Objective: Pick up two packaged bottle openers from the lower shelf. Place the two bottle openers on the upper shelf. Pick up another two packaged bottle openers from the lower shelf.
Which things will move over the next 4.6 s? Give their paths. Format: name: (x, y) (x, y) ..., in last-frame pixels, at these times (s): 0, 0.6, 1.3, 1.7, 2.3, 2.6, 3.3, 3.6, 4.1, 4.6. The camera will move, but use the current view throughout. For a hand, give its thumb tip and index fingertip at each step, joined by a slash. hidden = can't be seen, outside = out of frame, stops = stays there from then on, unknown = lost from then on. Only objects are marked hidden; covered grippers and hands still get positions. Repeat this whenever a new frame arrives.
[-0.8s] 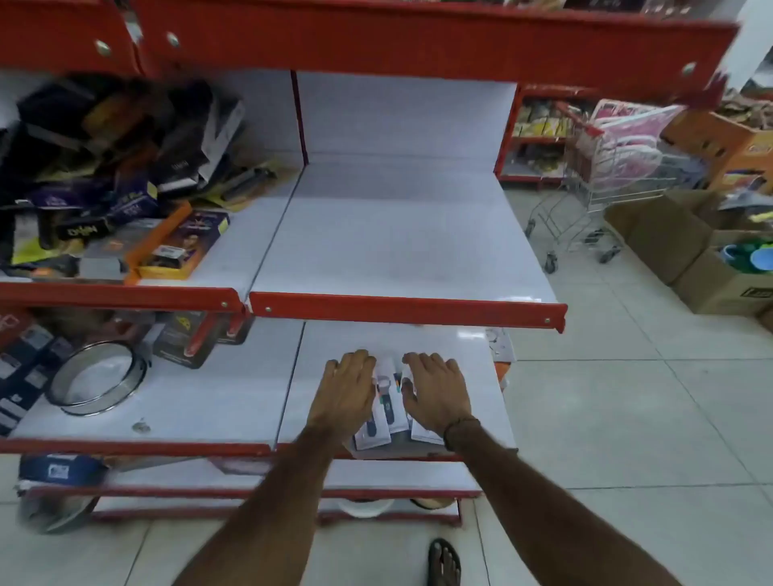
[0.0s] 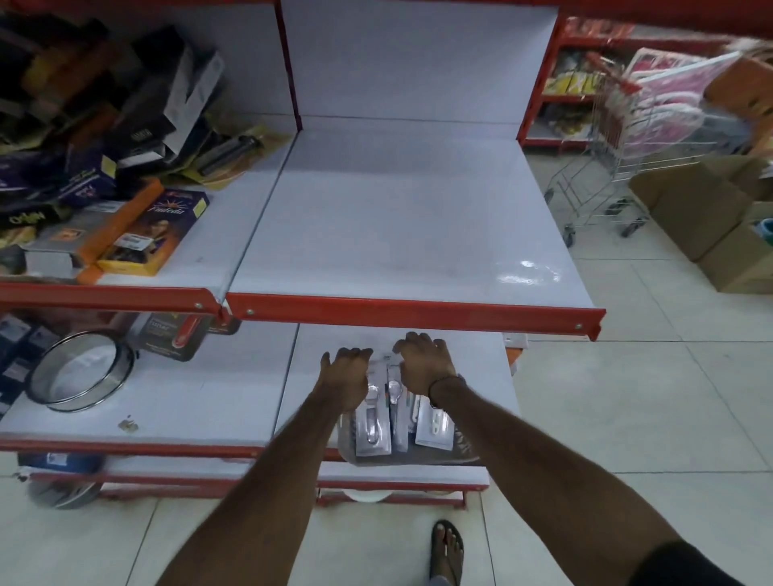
packaged dark-handled bottle opener: (372, 417) (364, 421) (318, 306) (329, 233) (341, 261) stops
packaged dark-handled bottle opener: (396, 402) (397, 416) (423, 316) (409, 216) (396, 267) stops
packaged white-handled bottle opener: hidden hidden (412, 400) (412, 400) (412, 400) (412, 400) (412, 400) (415, 400) (411, 414) (447, 232)
packaged white-handled bottle opener: (435, 423) (435, 423) (435, 423) (435, 423) (435, 423) (435, 423) (435, 423) (442, 410) (468, 424) (552, 255)
left hand: (363, 380)/(369, 350) (357, 377)/(367, 356) (314, 222)/(344, 211) (327, 174)/(353, 174) (340, 234)/(350, 206) (375, 321)/(384, 317) (419, 379)/(427, 344) (423, 366)/(424, 346) (401, 383)/(417, 357) (417, 157)/(442, 139)
right hand: (408, 367)/(399, 349) (415, 387)/(403, 370) (446, 232)/(413, 219) (428, 158)/(398, 149) (420, 220)/(405, 195) (444, 323)/(435, 324) (441, 384)/(445, 350) (452, 376)/(451, 361) (484, 380)/(471, 362) (571, 173)/(547, 161)

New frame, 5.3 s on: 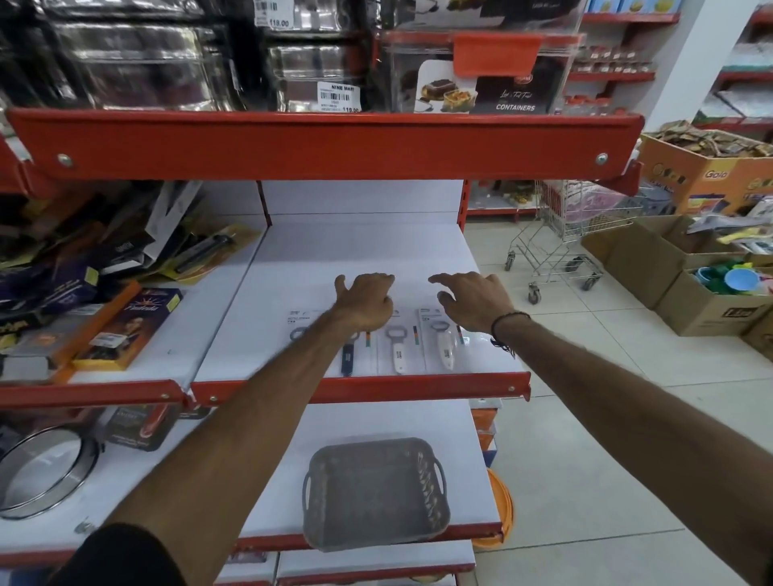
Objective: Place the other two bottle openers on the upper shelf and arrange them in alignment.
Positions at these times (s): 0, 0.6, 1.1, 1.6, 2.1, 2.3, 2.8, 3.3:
packaged dark-handled bottle opener: (298, 331) (284, 354) (255, 368) (230, 393) stops
packaged dark-handled bottle opener: (349, 348) (345, 345) (340, 344) (341, 346) (341, 350) (341, 362) stops
packaged white-handled bottle opener: (397, 341) (397, 341) (397, 341) (390, 344) (383, 343) (383, 339) (382, 346) (385, 346)
packaged white-handled bottle opener: (443, 338) (443, 338) (443, 338) (443, 338) (436, 341) (442, 339) (427, 342) (426, 345)
left hand: (380, 299)/(385, 282) (285, 373)/(300, 331) (306, 362)/(307, 321) (340, 369)/(346, 335) (363, 350)/(361, 317) (394, 363)/(390, 328) (386, 359)/(392, 338) (381, 343)/(387, 314)
right hand: (441, 291)/(432, 277) (357, 371)/(353, 329) (362, 368)/(354, 317) (399, 370)/(387, 326) (424, 365)/(411, 309) (454, 369)/(441, 319) (442, 371)/(426, 325) (423, 353)/(419, 303)

